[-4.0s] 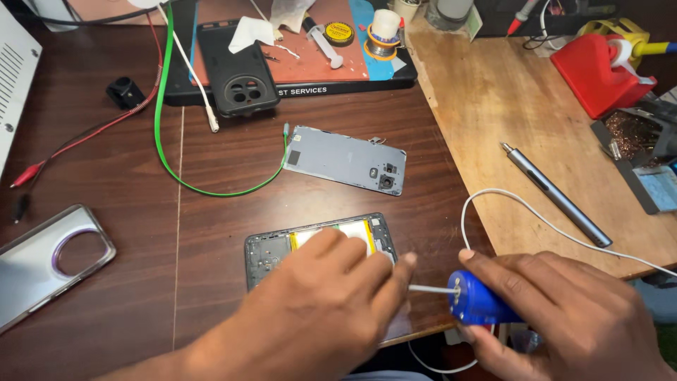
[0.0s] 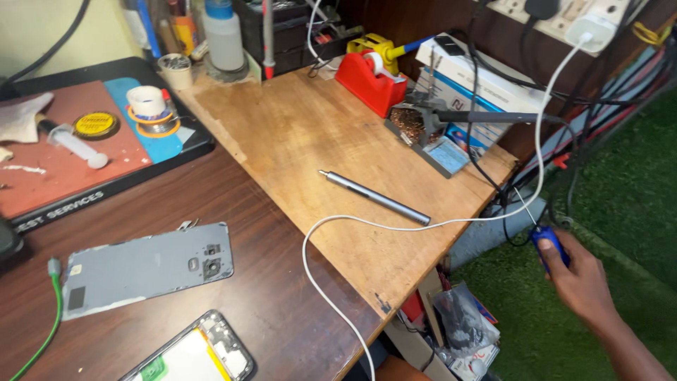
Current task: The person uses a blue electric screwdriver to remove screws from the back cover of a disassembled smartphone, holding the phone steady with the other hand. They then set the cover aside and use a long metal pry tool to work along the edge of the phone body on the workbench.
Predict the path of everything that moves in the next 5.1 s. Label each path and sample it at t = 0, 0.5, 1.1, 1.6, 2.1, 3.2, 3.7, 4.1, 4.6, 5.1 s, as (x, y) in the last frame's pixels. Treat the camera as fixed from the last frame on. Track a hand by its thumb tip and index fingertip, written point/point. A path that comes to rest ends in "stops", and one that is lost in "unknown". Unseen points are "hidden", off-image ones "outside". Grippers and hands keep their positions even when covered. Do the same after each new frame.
blue electric screwdriver tool: (548, 246) (503, 264) (422, 299) (378, 298) (388, 332) (311, 325) (279, 341) (252, 334) (251, 332) (276, 317)
opened smartphone body with exposed battery: (178, 362) outside outside outside outside outside outside outside outside outside

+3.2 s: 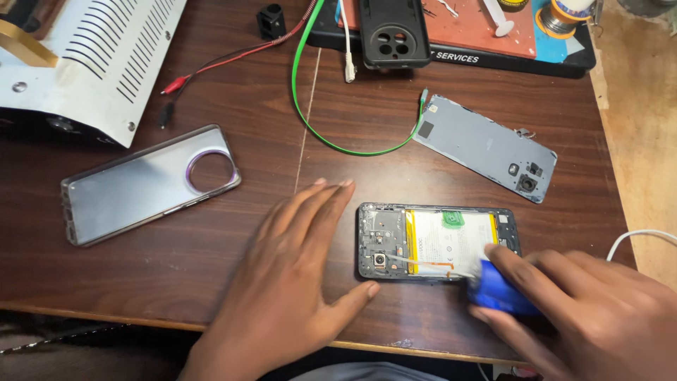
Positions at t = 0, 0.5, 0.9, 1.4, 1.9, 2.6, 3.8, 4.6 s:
blue electric screwdriver tool: (499, 288) (475, 275) (465, 250) (466, 248) (489, 256) (487, 253) (477, 249) (564, 271)
left hand: (371, 289)/(343, 187) (379, 287)/(358, 191) (379, 288)/(358, 192) (377, 289)/(356, 193) (375, 289)/(353, 194) (375, 290)/(352, 196) (373, 290)/(350, 196) (364, 288)/(347, 201)
right hand: (489, 312)/(502, 250) (467, 298)/(473, 238) (460, 274)/(476, 220) (457, 267)/(481, 219) (476, 274)/(506, 226) (472, 272)/(503, 224) (470, 273)/(498, 228) (531, 285)/(569, 240)

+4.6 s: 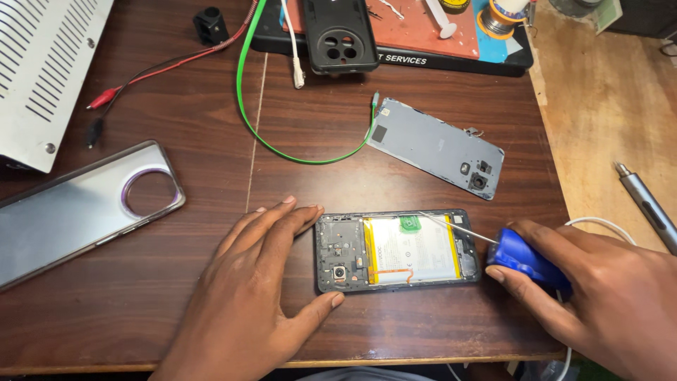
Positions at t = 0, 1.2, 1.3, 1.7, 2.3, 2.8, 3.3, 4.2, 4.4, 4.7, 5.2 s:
blue electric screwdriver tool: (520, 259) (504, 246) (503, 245) (472, 241) (494, 258) (480, 270) (599, 211) (542, 178) (542, 177) (543, 178) (529, 153)
opened smartphone body with exposed battery: (397, 251) (396, 247) (397, 247) (397, 247) (394, 249) (393, 249) (399, 249) (381, 240) stops
left hand: (333, 298)/(309, 210) (335, 298)/(308, 211) (334, 298)/(308, 211) (335, 295)/(306, 208) (332, 294)/(307, 209) (332, 295)/(306, 209) (372, 231)/(375, 224) (365, 206)/(357, 196) (365, 195)/(358, 185) (327, 143)/(328, 134) (385, 133)/(378, 123)
right hand: (492, 275)/(523, 229) (481, 268)/(500, 218) (479, 268)/(498, 217) (463, 265)/(476, 208) (481, 278)/(498, 227) (468, 294)/(474, 237) (572, 210)/(611, 177) (525, 181)/(552, 162) (525, 181)/(552, 163) (526, 180)/(551, 159) (467, 202)/(484, 137)

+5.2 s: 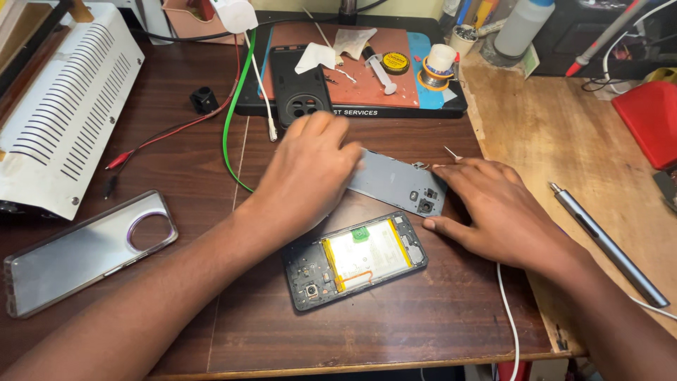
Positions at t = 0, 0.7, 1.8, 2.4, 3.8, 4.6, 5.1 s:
blue electric screwdriver tool: (476, 176) (504, 192) (534, 221) (498, 256) (492, 273) (508, 241) (512, 245)
gray phone back cover: (387, 180) (412, 163) (335, 239) (344, 247) (351, 253) (351, 264) (352, 265)
left hand: (350, 168)/(344, 160) (390, 174)/(389, 157) (323, 234)/(346, 214) (335, 253)/(355, 216) (340, 262)/(361, 227) (340, 273)/(362, 235) (341, 277)/(362, 240)
right hand: (431, 223)/(439, 166) (468, 185)/(484, 135) (534, 190)/(510, 181) (488, 276)/(490, 216) (484, 294)/(484, 235) (494, 251)/(502, 201) (502, 259)/(505, 205)

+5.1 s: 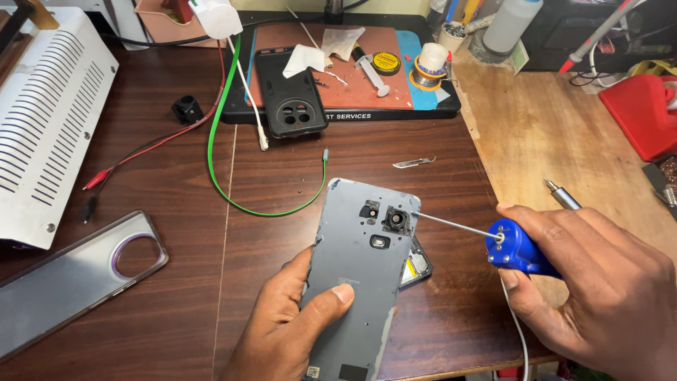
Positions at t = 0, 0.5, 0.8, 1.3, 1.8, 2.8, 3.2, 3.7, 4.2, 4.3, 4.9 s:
blue electric screwdriver tool: (518, 250) (517, 260) (513, 270) (501, 292) (496, 300) (448, 341) (446, 344) (436, 358) (432, 362) (446, 372) (518, 290)
gray phone back cover: (358, 283) (358, 282) (358, 284) (357, 281) (357, 276) (293, 230) (280, 233) (279, 230) (277, 230) (274, 235) (369, 296)
left hand: (346, 293)/(364, 251) (345, 292)/(363, 250) (345, 293)/(363, 249) (345, 290)/(359, 245) (345, 284)/(360, 244) (222, 237)/(285, 173) (203, 255)/(267, 175) (194, 263)/(268, 176) (189, 285)/(273, 181) (192, 286)/(264, 187) (294, 258)/(307, 204)
right hand: (508, 265)/(509, 209) (505, 275)/(506, 219) (503, 288)/(504, 229) (495, 312)/(492, 254) (491, 319)/(485, 263) (442, 352)/(440, 296) (436, 358)/(442, 302) (426, 366)/(429, 308) (428, 378)/(421, 317) outside/(416, 330) (570, 258)/(464, 239)

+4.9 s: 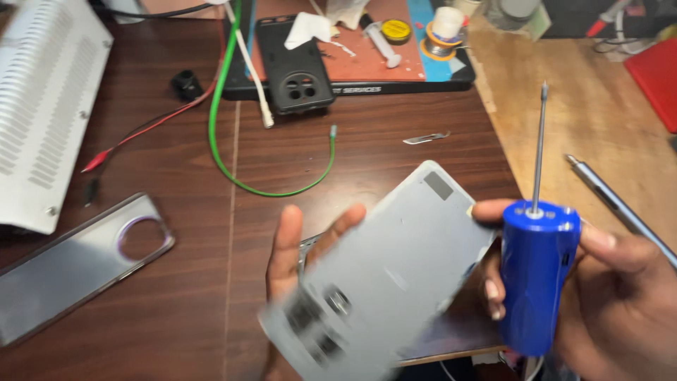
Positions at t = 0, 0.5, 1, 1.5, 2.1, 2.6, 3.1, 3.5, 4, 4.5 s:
blue electric screwdriver tool: (536, 270) (519, 268) (515, 236) (505, 252) (503, 261) (495, 271) (487, 298) (493, 287) (490, 304) (495, 306)
gray phone back cover: (381, 277) (403, 293) (374, 271) (368, 263) (369, 262) (362, 252) (354, 247) (357, 246) (331, 222) (325, 217)
left hand: (304, 240)/(315, 184) (374, 341)/(397, 293) (375, 260)/(382, 229) (368, 248)/(379, 220) (371, 245)/(380, 217) (363, 235)/(374, 206) (356, 227)/(365, 195) (358, 227)/(366, 197) (325, 199)/(332, 179) (319, 196)/(321, 175)
right hand: (595, 237)/(478, 219) (539, 261)/(479, 231) (517, 257)/(493, 209) (494, 267)/(493, 218) (496, 276)/(495, 227) (492, 295)/(484, 237) (488, 318)/(472, 256) (491, 309)/(477, 247) (489, 322)/(473, 262) (492, 323)/(478, 262)

